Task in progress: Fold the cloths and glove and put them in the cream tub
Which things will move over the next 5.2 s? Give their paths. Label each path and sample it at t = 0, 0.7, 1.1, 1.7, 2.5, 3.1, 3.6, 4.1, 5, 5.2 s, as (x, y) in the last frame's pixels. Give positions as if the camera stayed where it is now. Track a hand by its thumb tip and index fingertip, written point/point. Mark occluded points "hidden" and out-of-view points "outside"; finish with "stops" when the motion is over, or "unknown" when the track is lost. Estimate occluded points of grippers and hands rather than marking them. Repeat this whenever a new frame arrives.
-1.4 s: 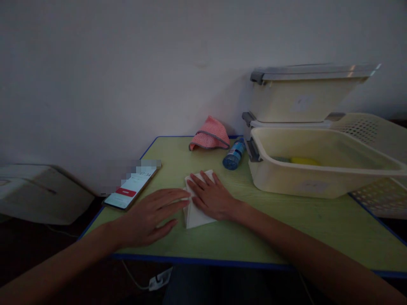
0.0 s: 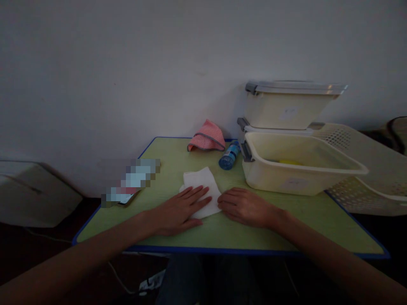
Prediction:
white glove: (203, 193) (203, 180) (203, 191) (205, 192) stops
left hand: (201, 221)/(212, 199) (199, 184)/(205, 183) (199, 168)/(204, 167) (199, 176)/(200, 175) (194, 179)/(194, 168) (192, 176)/(194, 168) (191, 171)/(193, 165) (198, 172)/(196, 165) (196, 175)/(196, 168) (197, 176)/(196, 167)
right hand: (224, 209)/(221, 209) (222, 172)/(217, 172) (226, 160)/(225, 157) (222, 173)/(217, 171) (213, 183)/(210, 185) (208, 190)/(199, 187) (207, 192)/(198, 190) (209, 190)/(199, 189) (215, 182)/(205, 180) (215, 182)/(202, 176)

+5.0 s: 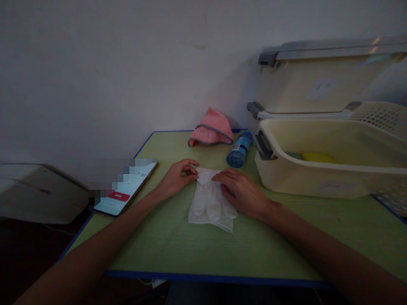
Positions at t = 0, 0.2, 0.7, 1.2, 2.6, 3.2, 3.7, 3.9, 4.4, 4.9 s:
white glove: (212, 199) (212, 199) (211, 199) (211, 199) (214, 194) (215, 194) (221, 207) (220, 206) (218, 203) (218, 208)
left hand: (199, 176)/(199, 167) (200, 177)/(200, 166) (201, 176)/(199, 166) (201, 179)/(200, 172) (205, 181)/(206, 171) (202, 176)/(211, 179) (204, 204)/(217, 209) (204, 203)/(213, 208) (202, 200)/(215, 197) (200, 199)/(214, 200)
right hand: (222, 185)/(211, 182) (223, 184)/(207, 178) (222, 184)/(209, 177) (221, 185)/(209, 179) (217, 223)/(195, 212) (213, 232)/(194, 213) (214, 229)/(198, 216) (214, 228)/(197, 214) (211, 230)/(196, 219) (210, 273)/(197, 255)

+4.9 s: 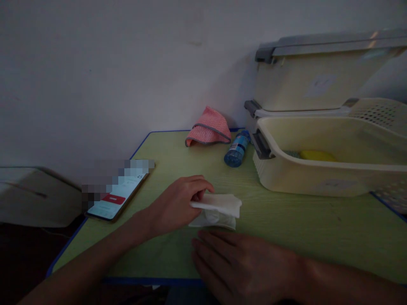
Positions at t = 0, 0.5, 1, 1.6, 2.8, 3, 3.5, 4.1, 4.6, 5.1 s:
left hand: (197, 200)/(211, 201) (198, 211)/(213, 213) (211, 211)/(217, 212) (207, 214)/(207, 223) (208, 235)/(202, 216) (206, 240)/(202, 214) (193, 222)/(197, 219) (203, 208)/(193, 218) (207, 211)/(196, 219) (198, 218)/(197, 226)
right hand: (207, 278)/(194, 259) (208, 282)/(203, 268) (229, 221)/(232, 224) (233, 231)/(227, 233) (218, 231)/(225, 219) (219, 234)/(226, 219) (229, 229)/(230, 223) (234, 221)/(233, 221) (236, 217)/(234, 218) (237, 228)/(232, 230)

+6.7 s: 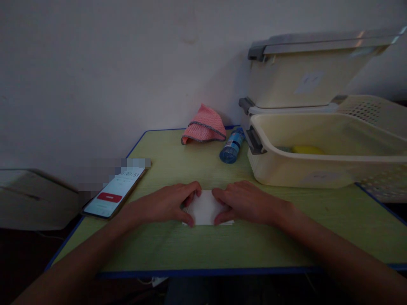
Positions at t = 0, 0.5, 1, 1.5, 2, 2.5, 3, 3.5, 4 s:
white glove: (208, 208) (208, 208) (210, 207) (209, 207) (211, 193) (210, 176) (206, 170) (202, 172) (194, 171)
left hand: (194, 222)/(196, 201) (195, 221)/(196, 199) (194, 223)/(196, 192) (194, 223)/(194, 196) (197, 209)/(197, 179) (193, 180)/(193, 169) (183, 159)/(194, 160) (190, 162)/(201, 159) (178, 159)/(191, 154)
right hand: (214, 222)/(221, 204) (214, 222)/(221, 199) (222, 223)/(222, 193) (225, 226)/(219, 196) (225, 209)/(225, 182) (220, 190)/(223, 167) (209, 184)/(221, 167) (204, 188)/(218, 173) (204, 190)/(218, 171)

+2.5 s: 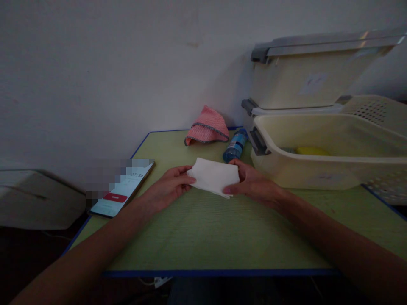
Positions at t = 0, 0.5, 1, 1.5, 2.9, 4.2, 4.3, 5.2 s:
white glove: (214, 177) (210, 172) (206, 174) (198, 172) (209, 204) (211, 203) (213, 204) (213, 196)
left hand: (197, 181)/(197, 170) (187, 160)/(198, 161) (194, 164)/(204, 160) (182, 160)/(194, 155) (215, 222)/(231, 206) (213, 209)/(221, 201) (212, 209)/(215, 212) (210, 196)/(210, 187)
right hand: (224, 191)/(227, 168) (214, 185)/(225, 169) (208, 189)/(222, 174) (208, 191)/(222, 172) (215, 204)/(218, 199) (221, 205)/(227, 211) (222, 207)/(229, 214) (219, 191)/(223, 194)

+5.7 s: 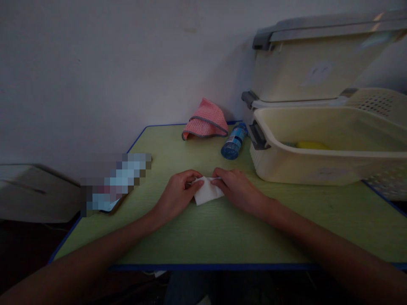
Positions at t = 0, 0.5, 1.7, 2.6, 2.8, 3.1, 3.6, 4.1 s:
left hand: (204, 181)/(205, 180) (203, 179)/(205, 179) (206, 185)/(211, 185) (206, 187)/(211, 179) (204, 193)/(210, 180) (201, 199)/(209, 178) unknown
right hand: (214, 180)/(214, 184) (213, 179)/(213, 183) (214, 178)/(217, 176) (215, 177)/(217, 177) (215, 177)/(217, 176) (216, 177)/(217, 175) (221, 198)/(209, 188) (223, 193)/(210, 189)

